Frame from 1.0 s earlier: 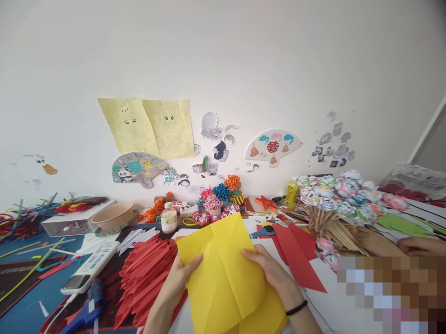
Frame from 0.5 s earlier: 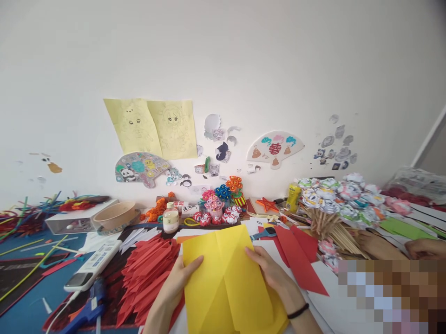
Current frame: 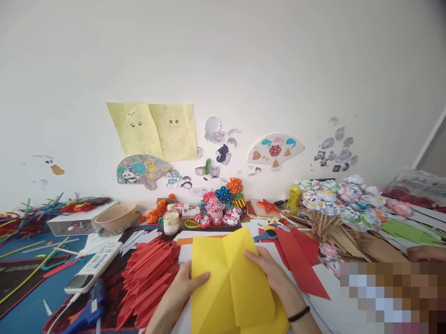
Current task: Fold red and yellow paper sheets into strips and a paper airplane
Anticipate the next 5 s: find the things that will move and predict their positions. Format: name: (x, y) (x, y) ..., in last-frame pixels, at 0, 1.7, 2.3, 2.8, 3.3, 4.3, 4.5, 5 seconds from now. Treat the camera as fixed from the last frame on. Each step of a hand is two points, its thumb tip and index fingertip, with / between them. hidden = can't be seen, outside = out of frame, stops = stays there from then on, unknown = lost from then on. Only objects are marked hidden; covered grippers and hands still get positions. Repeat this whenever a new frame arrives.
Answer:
creased yellow paper sheet: (230, 282) (231, 280) (233, 277) (237, 272) (235, 270) (230, 267) (232, 274) (254, 287)
left hand: (209, 271)/(211, 260) (213, 292)/(226, 275) (212, 294)/(223, 278) (209, 298)/(221, 282) (200, 287)/(201, 278) (216, 268)/(222, 259) (218, 273)/(229, 260) (216, 308)/(248, 292)
right hand: (247, 252)/(244, 250) (237, 250)/(244, 257) (237, 249)/(241, 255) (244, 245)/(249, 251) unknown

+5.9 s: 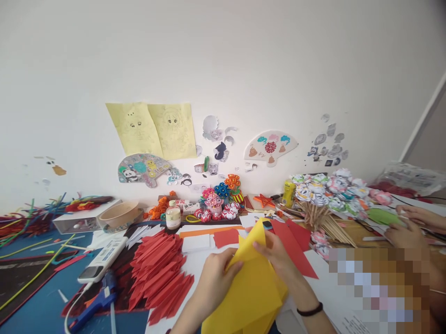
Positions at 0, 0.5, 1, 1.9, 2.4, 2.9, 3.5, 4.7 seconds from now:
creased yellow paper sheet: (245, 284) (249, 272) (234, 252) (236, 261) (242, 257) (248, 273) (239, 284) (243, 283)
left hand: (241, 261)/(243, 262) (231, 282)/(226, 284) (214, 248)/(225, 247) (215, 248)/(222, 248) (217, 243)/(228, 237) (230, 252)/(231, 259) (230, 247)/(231, 259) (221, 252)/(224, 262)
right hand: (254, 242)/(249, 230) (255, 230)/(252, 230) (244, 232)/(241, 235) (258, 242)/(252, 239) (251, 237)/(244, 235) (250, 242)/(245, 237) (232, 247)/(230, 246) (239, 255)/(237, 258)

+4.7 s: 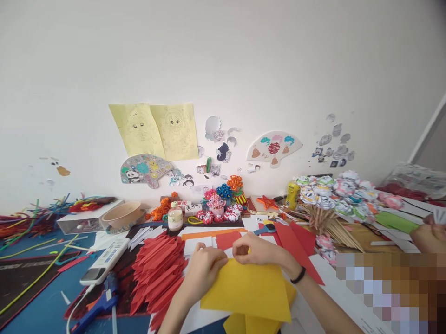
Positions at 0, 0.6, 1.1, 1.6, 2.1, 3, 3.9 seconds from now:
creased yellow paper sheet: (247, 290) (227, 287) (231, 284) (243, 280) (256, 261) (244, 273) (230, 269)
left hand: (224, 258)/(227, 267) (212, 257)/(214, 266) (217, 256)/(222, 262) (226, 262)/(230, 270) (205, 271)/(208, 280) (226, 252)/(229, 258) (212, 255)/(212, 260)
right hand: (242, 261)/(240, 264) (266, 264)/(264, 268) (245, 255)/(244, 258) (244, 247)/(247, 260) (265, 228)/(264, 236) unknown

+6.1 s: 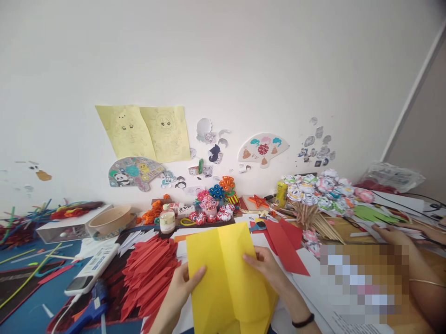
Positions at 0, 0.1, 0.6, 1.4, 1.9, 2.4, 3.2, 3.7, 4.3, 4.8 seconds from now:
creased yellow paper sheet: (226, 276) (227, 278) (213, 249) (233, 240) (232, 241) (224, 246) (220, 245) stops
left hand: (206, 267)/(210, 261) (208, 266)/(211, 262) (198, 251)/(198, 246) (207, 260)/(224, 237) (217, 270)/(228, 242) (222, 235)/(222, 233) (219, 236)/(215, 234) stops
right hand: (245, 257)/(240, 256) (245, 258)/(240, 258) (256, 241)/(242, 237) (233, 236)/(230, 228) (239, 227)/(234, 231) (236, 229)/(231, 242) (232, 240)/(229, 244) stops

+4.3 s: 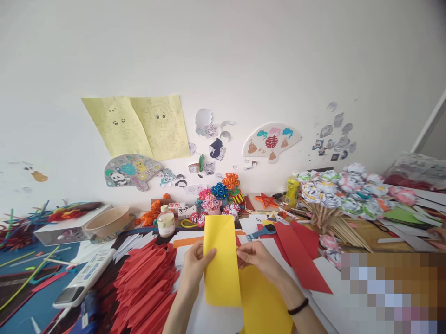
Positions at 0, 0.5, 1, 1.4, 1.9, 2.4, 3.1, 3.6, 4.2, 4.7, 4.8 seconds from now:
creased yellow paper sheet: (222, 260) (222, 259) (224, 265) (225, 265) (224, 267) (227, 264) (228, 256) (229, 252) (233, 243) (234, 236) (236, 236)
left hand: (217, 249)/(214, 243) (217, 248)/(214, 243) (214, 246)/(215, 246) (212, 236)/(211, 240) (209, 224)/(206, 234) (208, 226)/(207, 240) (212, 239)/(210, 253) (217, 244)/(208, 260) (219, 250)/(213, 264) (216, 248)/(214, 263) (214, 247)/(212, 264)
right hand: (238, 251)/(233, 259) (236, 253)/(232, 258) (236, 254)/(236, 263) (236, 253)/(238, 263) (236, 255)/(237, 265) (238, 252)/(240, 263) (241, 247)/(241, 256) (243, 243)/(243, 251) (247, 239)/(245, 245) (250, 236)/(248, 240) (252, 235)/(249, 239)

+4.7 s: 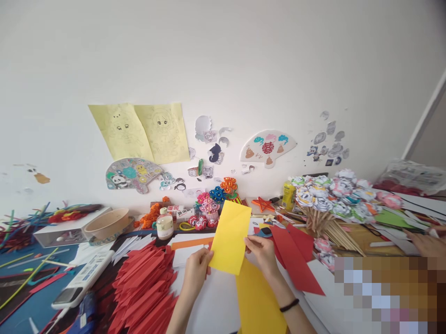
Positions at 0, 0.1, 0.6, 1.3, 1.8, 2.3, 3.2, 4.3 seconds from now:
creased yellow paper sheet: (231, 238) (232, 238) (222, 246) (216, 264) (225, 301) (230, 294) (230, 318) (220, 280)
left hand: (213, 249)/(211, 264) (210, 248)/(208, 264) (204, 240)/(208, 243) (209, 259)/(212, 264) (212, 291)/(211, 299) (174, 300)/(178, 308) (215, 291)/(220, 304) (204, 281)/(199, 261)
right hand: (246, 237)/(243, 242) (247, 237)/(245, 241) (234, 249)/(237, 263) (221, 255)/(222, 263) (222, 287)/(228, 300) (248, 268)/(244, 280) unknown

